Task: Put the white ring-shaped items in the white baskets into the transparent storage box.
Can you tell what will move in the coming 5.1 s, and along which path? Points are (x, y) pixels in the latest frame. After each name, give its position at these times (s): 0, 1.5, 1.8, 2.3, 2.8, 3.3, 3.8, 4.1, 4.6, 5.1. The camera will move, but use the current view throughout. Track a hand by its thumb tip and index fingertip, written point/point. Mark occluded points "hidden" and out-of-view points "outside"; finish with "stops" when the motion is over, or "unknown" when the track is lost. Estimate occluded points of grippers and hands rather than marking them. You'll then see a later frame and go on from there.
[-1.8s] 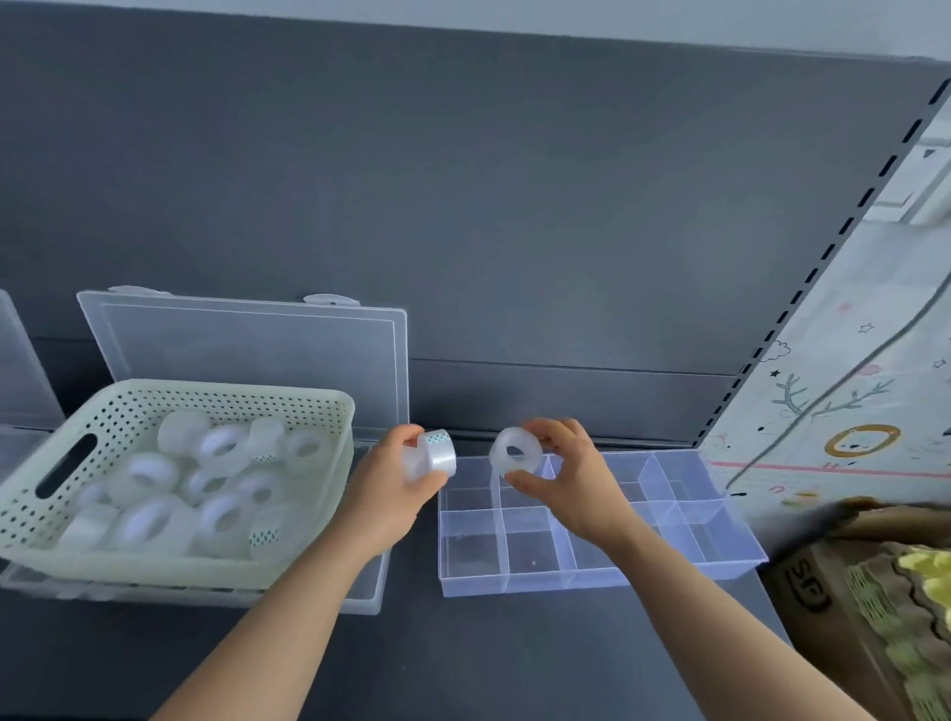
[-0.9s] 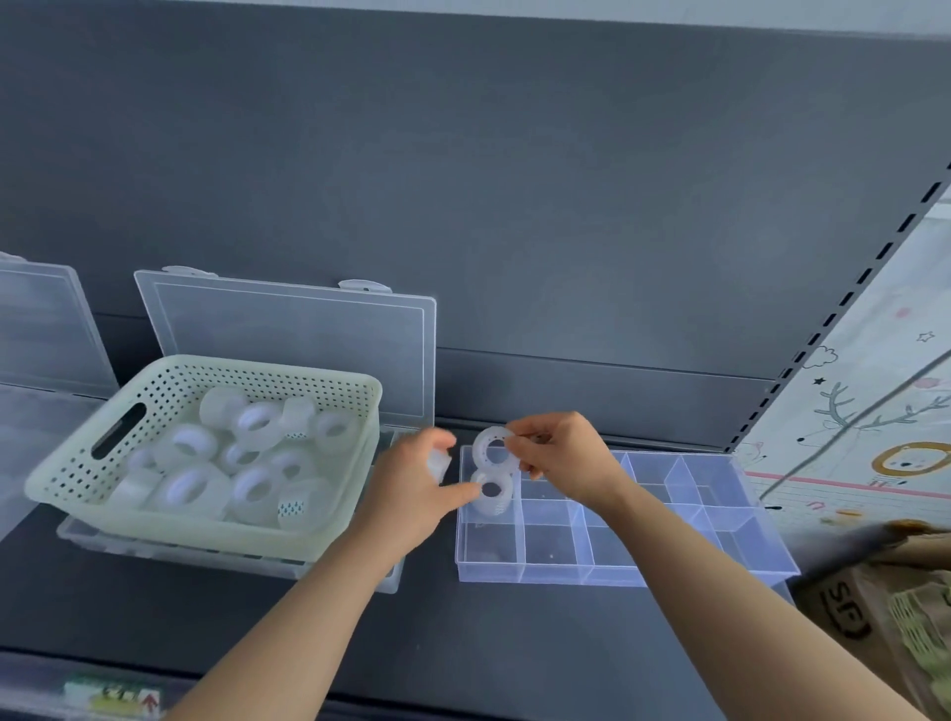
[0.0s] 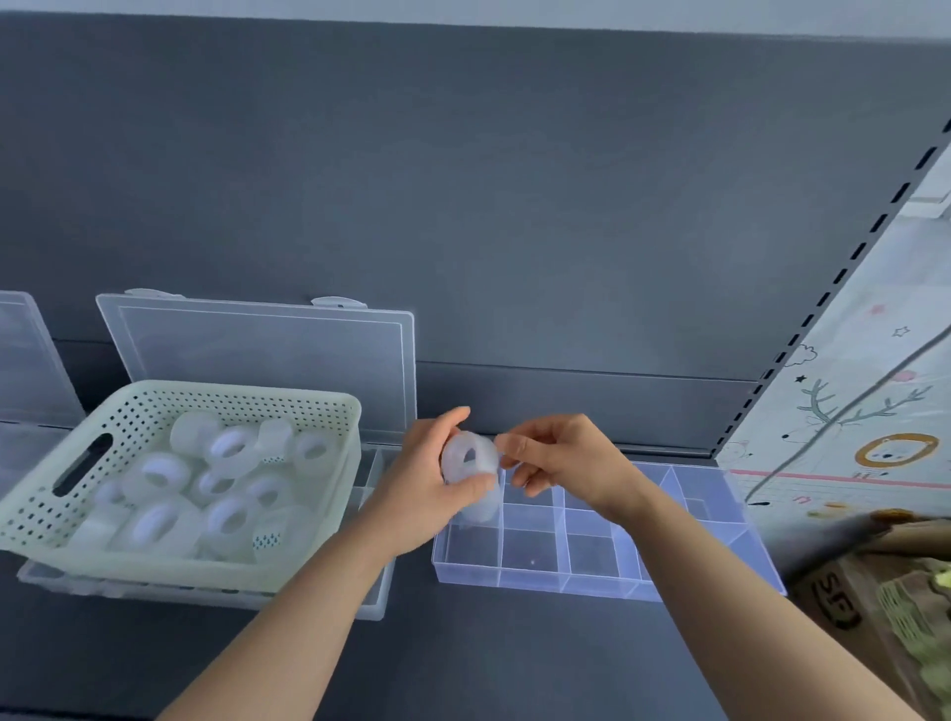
translucent white tape roll: (470, 459) (528, 495) (528, 495) (528, 495) (528, 495) hidden hidden hidden hidden hidden
translucent white tape roll: (275, 440) (275, 440) (274, 445) (274, 432) (532, 462) (533, 483) stops
translucent white tape roll: (195, 434) (195, 434) (195, 434) (208, 403) (433, 427) (499, 458) (586, 482) (586, 500) (592, 494) hidden
translucent white tape roll: (233, 449) (207, 443) (110, 431) (152, 407) (384, 435) (459, 464) (495, 475) (506, 469) (544, 462) (587, 487)
left hand: (486, 472)/(474, 407) (220, 453)/(226, 401) (146, 395)/(150, 412) (194, 415)/(192, 380) (431, 440)/(430, 403) (496, 484)/(507, 447) (519, 446)/(516, 455) (524, 475)/(511, 429) (555, 491)/(544, 415) (535, 495)/(516, 435)
right hand: (499, 443)/(501, 455) (254, 438)/(255, 401) (253, 457)/(251, 416) (267, 432)/(277, 420) (532, 469)/(542, 465) (556, 439)/(560, 470) (620, 470)/(632, 483) (609, 480)/(616, 490) (590, 443)/(613, 471) (604, 470)/(605, 471)

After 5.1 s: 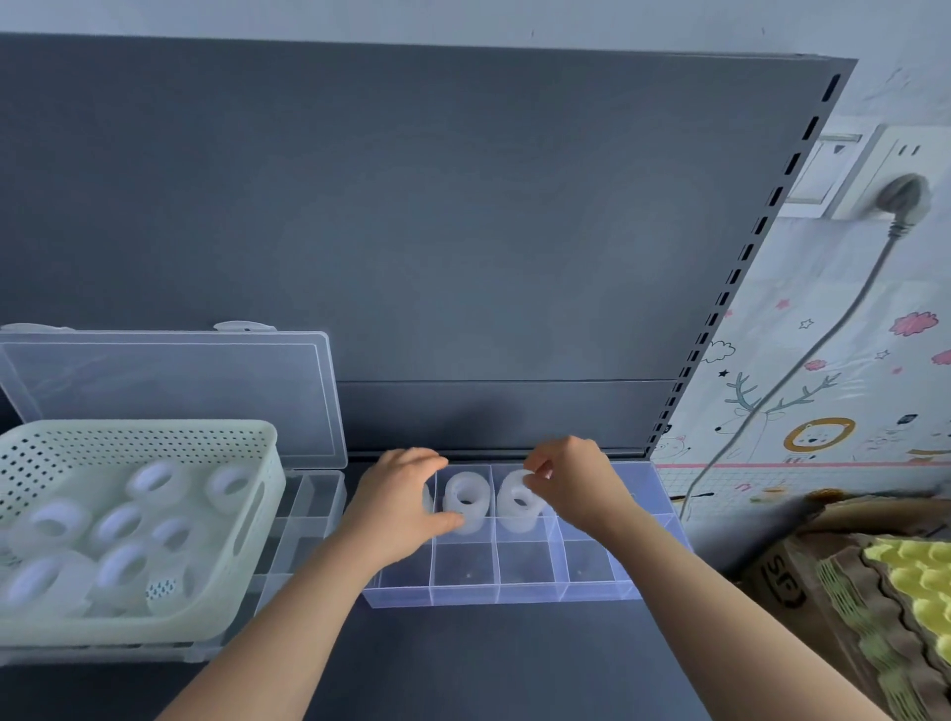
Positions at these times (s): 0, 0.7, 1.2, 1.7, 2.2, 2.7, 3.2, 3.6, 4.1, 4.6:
translucent white tape roll: (232, 486) (232, 486) (222, 480) (210, 477) (262, 454) (577, 472) (578, 507) (578, 509) hidden hidden
translucent white tape roll: hidden hidden (71, 583) (71, 583) (166, 479) (436, 477) (488, 476) (572, 463) (576, 495) (577, 495)
translucent white tape roll: (157, 483) (146, 478) (138, 474) (28, 531) (102, 463) (395, 461) (448, 463) (480, 453) (495, 469) (611, 462)
left hand: (466, 510)/(448, 449) (203, 463)/(192, 425) (130, 477)/(134, 450) (46, 566)/(43, 542) (131, 466)/(122, 467) (422, 459)/(412, 461) (478, 461)/(466, 465) (523, 446)/(506, 459) (526, 494)/(504, 444) (574, 501)/(549, 431)
right hand: (537, 478)/(539, 479) (358, 454)/(360, 440) (197, 479)/(197, 442) (172, 495)/(180, 451) (249, 474)/(263, 420) (563, 483)/(579, 446) (567, 473)/(586, 482) (601, 461)/(589, 458) (601, 480)/(614, 478) (633, 452)/(628, 462)

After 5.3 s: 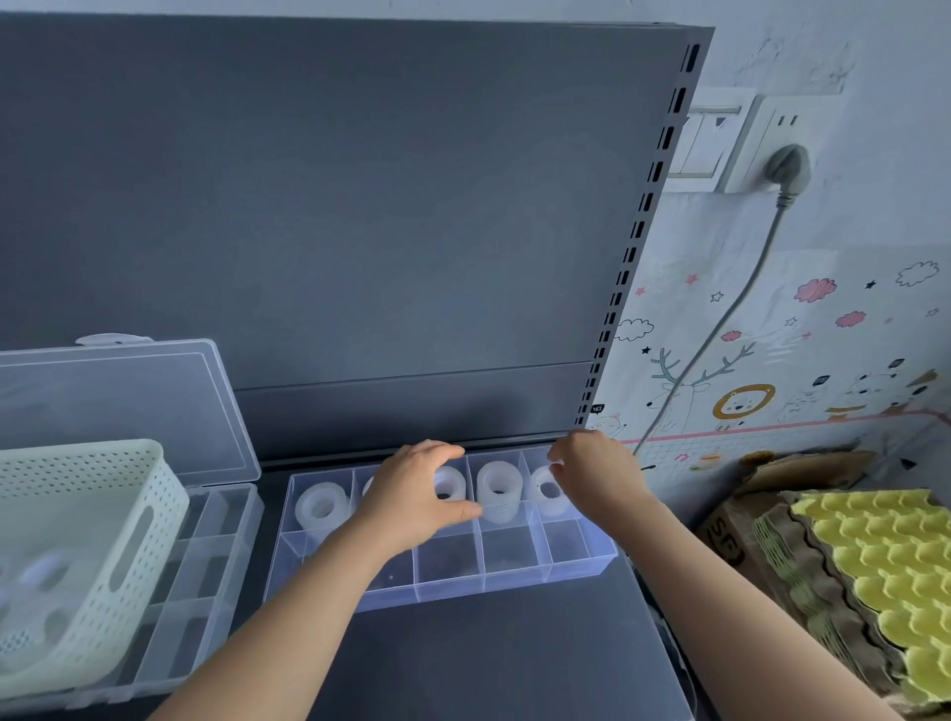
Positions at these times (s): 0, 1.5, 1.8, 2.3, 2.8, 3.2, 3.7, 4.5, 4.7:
translucent white tape roll: hidden (40, 607) (29, 531) (101, 490) (526, 456) (548, 477) stops
translucent white tape roll: hidden outside outside (41, 496) (376, 499) (426, 514) (379, 519) (309, 585) (309, 585)
translucent white tape roll: hidden outside outside outside hidden hidden hidden (224, 569) (267, 535)
left hand: (484, 499)/(463, 438) outside (24, 558)/(21, 536) (59, 468)/(42, 486) (369, 468)/(353, 488) (414, 484)/(405, 501) (371, 493)/(360, 509) (225, 536)/(236, 533) (262, 520)/(269, 510)
right hand: (569, 467)/(576, 480) outside/(21, 583) outside (89, 501)/(117, 478) (523, 461)/(538, 455) (552, 476)/(559, 477) (387, 500)/(409, 503) (319, 535)/(324, 546) (285, 527)/(294, 525)

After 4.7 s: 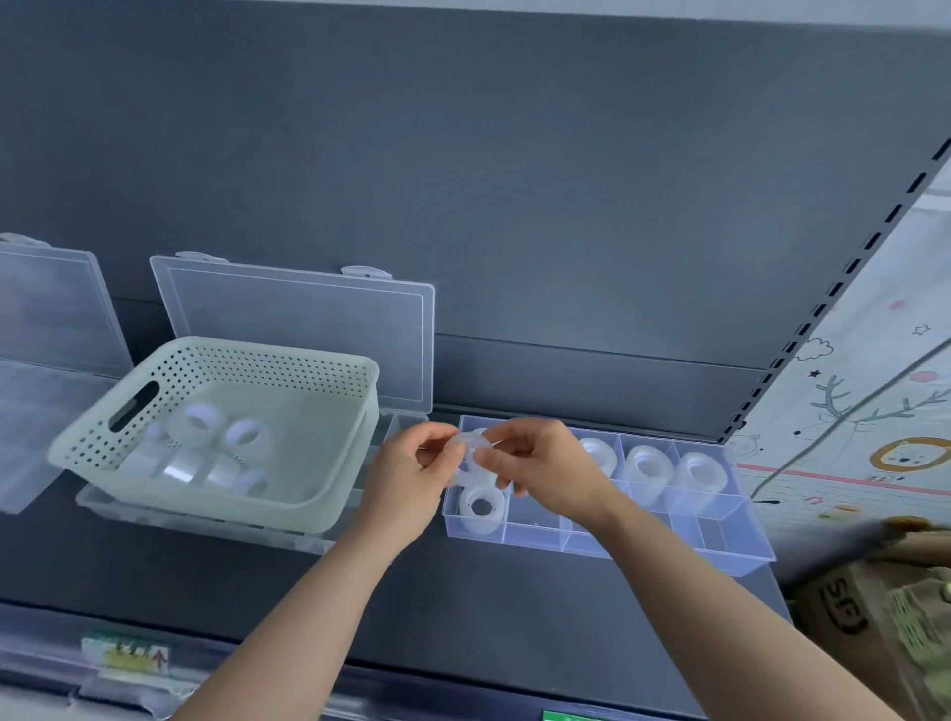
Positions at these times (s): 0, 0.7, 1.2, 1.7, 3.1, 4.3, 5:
translucent white tape roll: (473, 452) (482, 498) stops
translucent white tape roll: (247, 439) (247, 439) (247, 439) (247, 439) (325, 405) (532, 516) hidden
translucent white tape roll: hidden hidden hidden hidden (229, 402) (539, 471) (534, 504)
translucent white tape roll: (196, 424) (196, 424) (194, 412) (192, 402) (185, 369) (466, 449) (525, 456)
left hand: (458, 441)/(462, 435) (445, 488)/(454, 478) (280, 403)/(289, 368) (198, 409)/(220, 369) (232, 383)/(223, 394) (476, 427)/(486, 440) (539, 495)/(538, 421)
right hand: (478, 452)/(480, 453) (490, 477)/(488, 466) (402, 403)/(398, 384) (241, 443)/(244, 404) (310, 417)/(335, 380) (550, 459)/(547, 461) (534, 445)/(537, 446)

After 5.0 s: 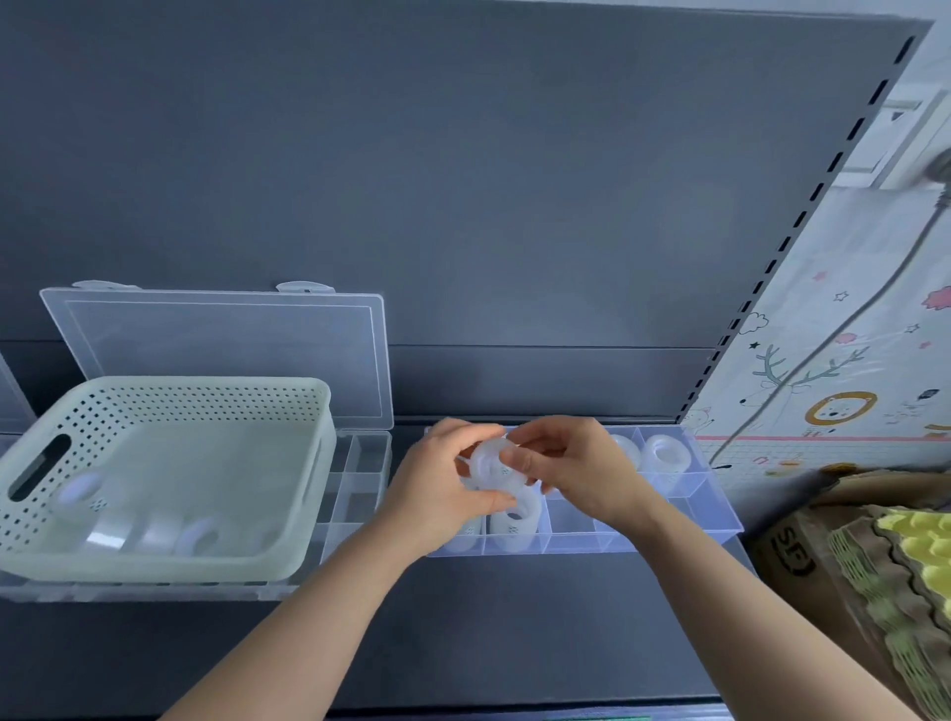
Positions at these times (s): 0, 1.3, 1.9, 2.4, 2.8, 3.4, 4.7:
translucent white tape roll: (498, 465) hidden (497, 507) (497, 507) (497, 507) (497, 507) hidden
translucent white tape roll: hidden hidden hidden (149, 488) (148, 454) (186, 454) (574, 512)
translucent white tape roll: hidden hidden hidden hidden (56, 478) (121, 462) (547, 469)
translucent white tape roll: hidden hidden hidden (14, 447) (43, 423) (92, 432) (524, 451)
left hand: (516, 502)/(507, 427) (240, 468)/(247, 425) (110, 526)/(143, 502) (50, 445)/(95, 423) (80, 479)/(97, 441) (116, 486)/(152, 436) (562, 499)/(555, 427)
right hand: (505, 452)/(508, 452) (357, 442)/(350, 428) (142, 485)/(156, 481) (151, 467)/(158, 464) (163, 433)/(154, 426) (203, 433)/(197, 425) (576, 447)/(578, 467)

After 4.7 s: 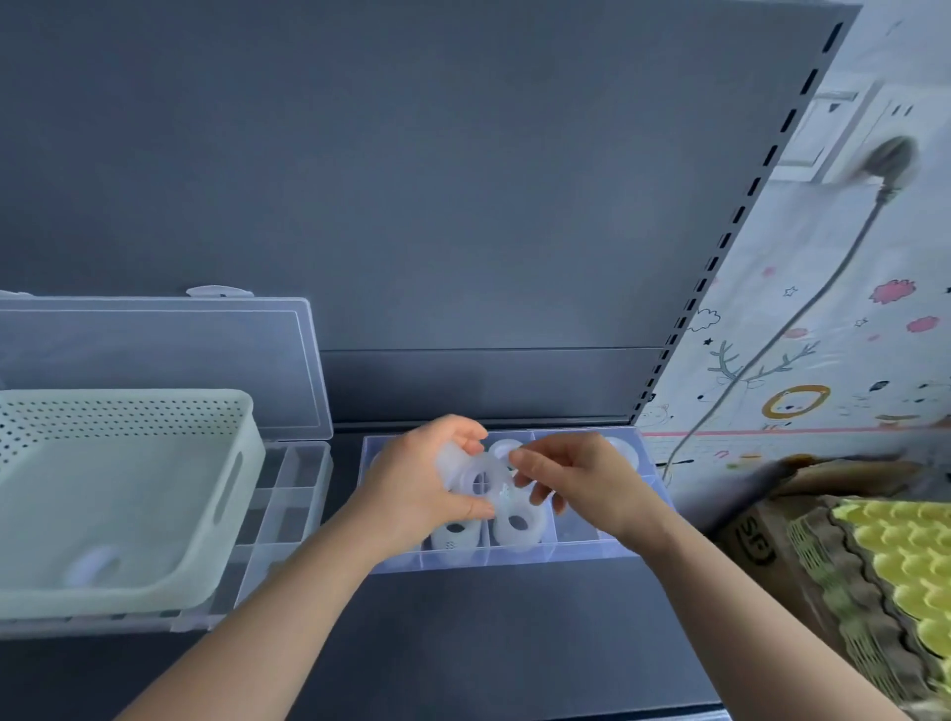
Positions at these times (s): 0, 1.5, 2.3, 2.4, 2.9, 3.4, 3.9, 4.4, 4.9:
translucent white tape roll: (483, 480) (582, 532) hidden hidden hidden hidden hidden hidden hidden
translucent white tape roll: (452, 465) (581, 484) (582, 505) (582, 508) (582, 520) stops
translucent white tape roll: hidden hidden hidden hidden hidden (177, 561) (260, 467) (635, 485) (632, 520)
translucent white tape roll: (94, 569) (94, 569) (94, 569) (89, 568) (64, 562) (22, 512) (125, 451) (513, 471) (563, 481)
left hand: (496, 513)/(489, 437) (531, 496)/(531, 452) (367, 472)/(370, 436) (258, 472)/(265, 434) (108, 537)/(110, 535) (37, 477)/(42, 492) (130, 429)/(156, 413) (503, 445)/(516, 446) (548, 458)/(553, 456)
right hand: (513, 457)/(517, 477) (587, 467)/(579, 467) (435, 453)/(434, 432) (369, 448)/(369, 424) (129, 494)/(129, 476) (152, 537)/(151, 535) (276, 437)/(269, 443) (647, 463)/(642, 464) (636, 484)/(637, 505)

